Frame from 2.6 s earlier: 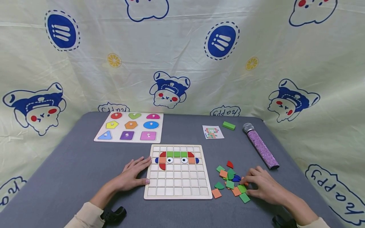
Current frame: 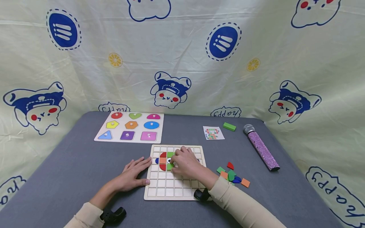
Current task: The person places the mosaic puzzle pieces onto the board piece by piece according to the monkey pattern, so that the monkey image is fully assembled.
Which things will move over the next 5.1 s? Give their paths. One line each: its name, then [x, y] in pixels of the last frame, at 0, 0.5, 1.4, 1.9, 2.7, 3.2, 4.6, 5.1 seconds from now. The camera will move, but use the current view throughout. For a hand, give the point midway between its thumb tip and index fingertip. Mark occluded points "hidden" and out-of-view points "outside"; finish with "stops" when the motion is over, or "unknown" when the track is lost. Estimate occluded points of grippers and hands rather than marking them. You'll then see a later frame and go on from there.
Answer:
green square tile: [221, 170] [221, 170] [221, 170] [221, 170] [220, 169] [221, 171] [186, 167] [185, 168]
right hand: [178, 166] [178, 166] [193, 159] [215, 160] [224, 168] [228, 171] [194, 166] [192, 167]

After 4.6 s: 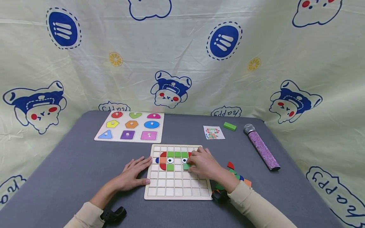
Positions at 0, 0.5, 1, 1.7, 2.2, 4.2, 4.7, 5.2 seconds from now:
red quarter-circle tile: [230, 165] [230, 165] [230, 165] [231, 166] [231, 166] [197, 167] [194, 167] [193, 168]
right hand: [194, 166] [193, 167] [199, 164] [228, 161] [236, 163] [203, 166] [199, 166] [199, 166]

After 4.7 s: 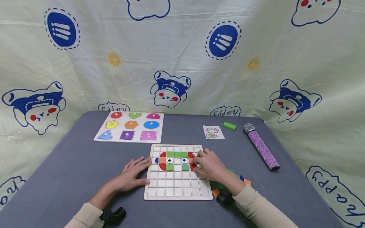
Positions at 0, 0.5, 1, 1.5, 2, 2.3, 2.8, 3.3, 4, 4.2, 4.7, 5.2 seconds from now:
green quarter-circle tile: [220, 186] [220, 186] [220, 186] [220, 186] [219, 187] [219, 187] [218, 185] [198, 177] [168, 172] [164, 173] stops
right hand: [199, 166] [199, 166] [212, 173] [223, 184] [223, 183] [222, 184] [223, 184] [205, 175] [177, 171] [173, 172] [171, 173] [174, 173]

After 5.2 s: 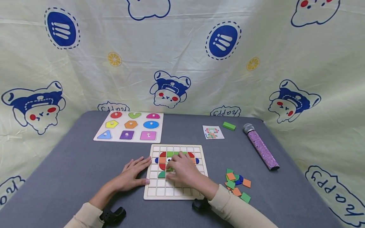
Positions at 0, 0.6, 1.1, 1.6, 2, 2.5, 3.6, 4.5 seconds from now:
orange square tile: [231, 176] [231, 176] [231, 176] [231, 176] [231, 177] [227, 174] [179, 174] [169, 174]
right hand: [174, 172] [202, 167] [225, 168] [236, 175] [237, 176] [232, 175] [188, 173] [178, 173]

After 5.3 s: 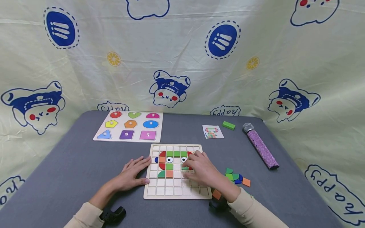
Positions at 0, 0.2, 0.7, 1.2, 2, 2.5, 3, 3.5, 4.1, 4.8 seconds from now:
orange square tile: [217, 194] [217, 194] [217, 194] [217, 195] [216, 192] [201, 183] [184, 174] [177, 173] stops
right hand: [189, 171] [197, 172] [214, 185] [220, 193] [221, 191] [206, 183] [192, 174] [186, 173] [186, 173] [207, 170]

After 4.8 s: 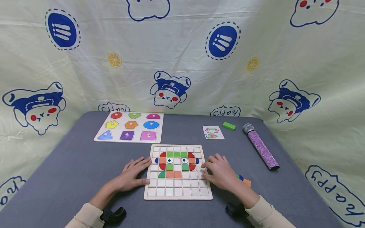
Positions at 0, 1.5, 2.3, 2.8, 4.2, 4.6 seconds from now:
light green square tile: hidden [230, 178] [200, 177] [176, 181] [161, 182] [161, 183]
right hand: [207, 171] [235, 178] [206, 177] [183, 181] [168, 182] [184, 178]

